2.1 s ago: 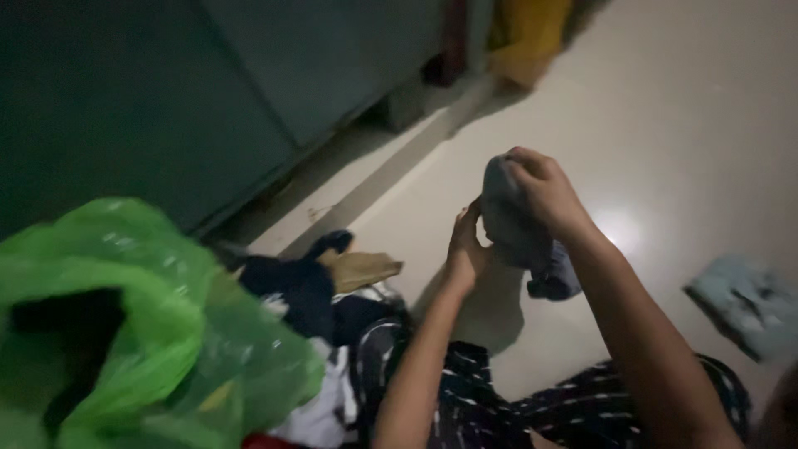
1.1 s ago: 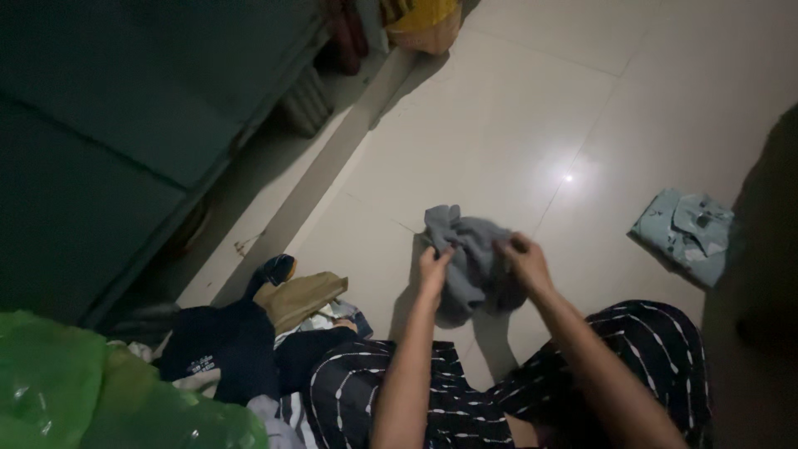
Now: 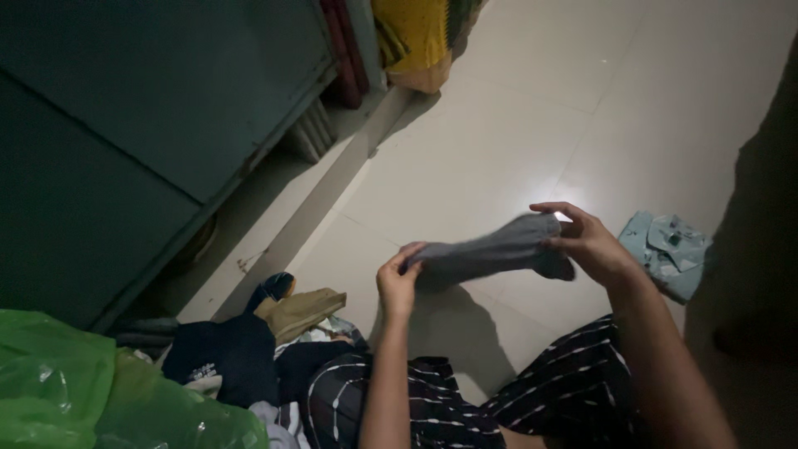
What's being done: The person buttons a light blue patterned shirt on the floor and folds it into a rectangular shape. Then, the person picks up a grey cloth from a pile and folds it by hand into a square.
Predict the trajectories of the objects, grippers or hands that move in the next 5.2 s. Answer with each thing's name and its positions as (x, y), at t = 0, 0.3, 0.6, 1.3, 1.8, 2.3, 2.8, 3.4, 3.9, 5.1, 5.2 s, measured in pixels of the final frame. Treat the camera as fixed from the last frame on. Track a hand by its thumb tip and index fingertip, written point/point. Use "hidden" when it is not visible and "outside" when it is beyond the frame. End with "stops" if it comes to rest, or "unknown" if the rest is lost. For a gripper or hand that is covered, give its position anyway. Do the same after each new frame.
grey cloth shorts: (489, 254) (496, 259) (473, 260) (473, 257) (474, 317) (470, 287) (513, 260) (497, 245) (510, 258) (475, 229) (476, 223)
left hand: (425, 260)/(421, 240) (417, 262)/(414, 254) (475, 282)/(458, 226) (461, 268)/(456, 244) (451, 283)/(441, 235) (391, 250)/(420, 233) (439, 290)/(497, 253) (464, 259)/(479, 202) (448, 281)/(480, 235) (471, 203)/(439, 162) (469, 189)/(438, 149)
right hand: (541, 242)/(533, 205) (539, 234)/(532, 200) (488, 264)/(467, 224) (498, 265)/(493, 254) (489, 284)/(482, 271) (527, 261)/(522, 248) (543, 226)/(538, 205) (521, 231)/(513, 203) (543, 203)/(531, 193) (481, 267)/(493, 225) (499, 262)/(503, 228)

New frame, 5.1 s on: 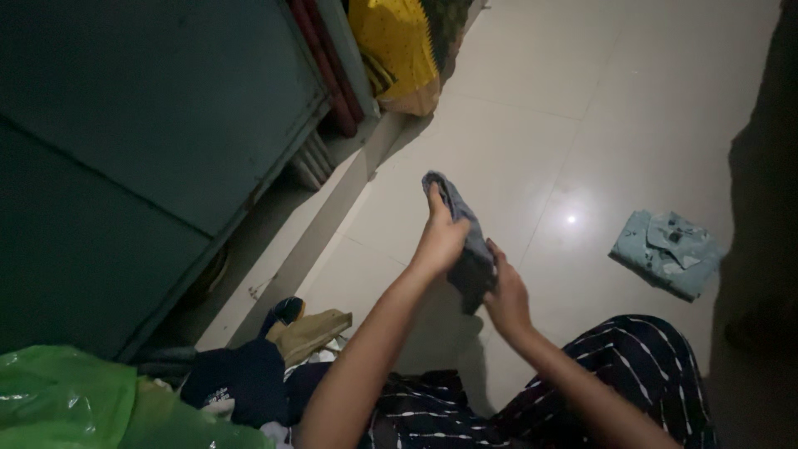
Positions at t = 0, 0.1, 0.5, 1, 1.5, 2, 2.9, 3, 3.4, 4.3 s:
grey cloth shorts: (469, 247) (471, 240) (489, 224) (495, 271) stops
left hand: (464, 222)/(431, 184) (462, 209)/(430, 172) (436, 258)/(421, 230) (433, 299)/(411, 281) (465, 297)/(450, 260) (469, 285)/(442, 258) (457, 283)/(440, 259) (447, 279)/(425, 260) (434, 290)/(408, 285) (438, 271)/(428, 275)
right hand: (481, 283)/(489, 241) (499, 277)/(500, 243) (546, 240)/(529, 220) (543, 288)/(533, 263) (441, 290)/(440, 263) (524, 236)/(530, 209) (523, 252)/(532, 227) (535, 245)/(550, 220) (460, 305)/(460, 273) (449, 313)/(456, 273)

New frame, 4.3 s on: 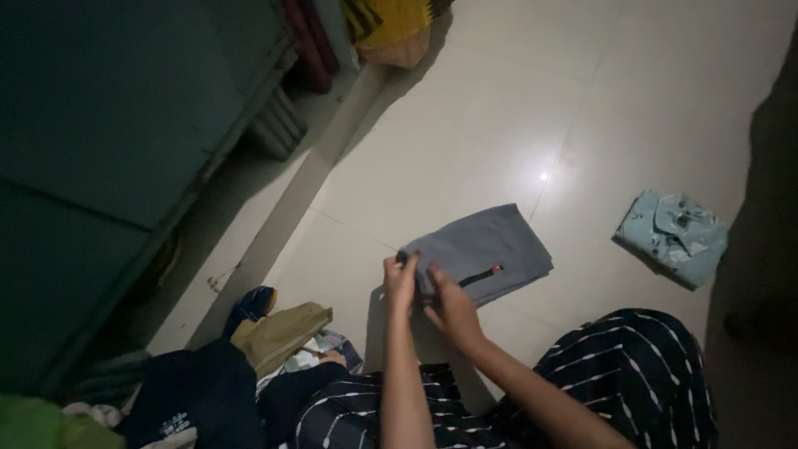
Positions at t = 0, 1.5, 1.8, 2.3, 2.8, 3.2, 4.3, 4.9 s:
grey cloth shorts: (476, 257) (502, 257) (505, 234) (523, 209) (605, 175) (618, 163) (692, 197) hidden
left hand: (414, 258)/(402, 260) (485, 269)/(475, 238) (489, 269)/(478, 238) (503, 240)/(496, 214) (577, 203)/(574, 180) (591, 200)/(585, 173) (484, 249)/(466, 216) (284, 409)/(243, 391)
right hand: (426, 308)/(435, 265) (481, 256)/(494, 224) (483, 246)/(481, 212) (497, 236)/(513, 207) (575, 203)/(597, 177) (588, 196)/(608, 170) (486, 245)/(494, 204) (284, 393)/(257, 373)

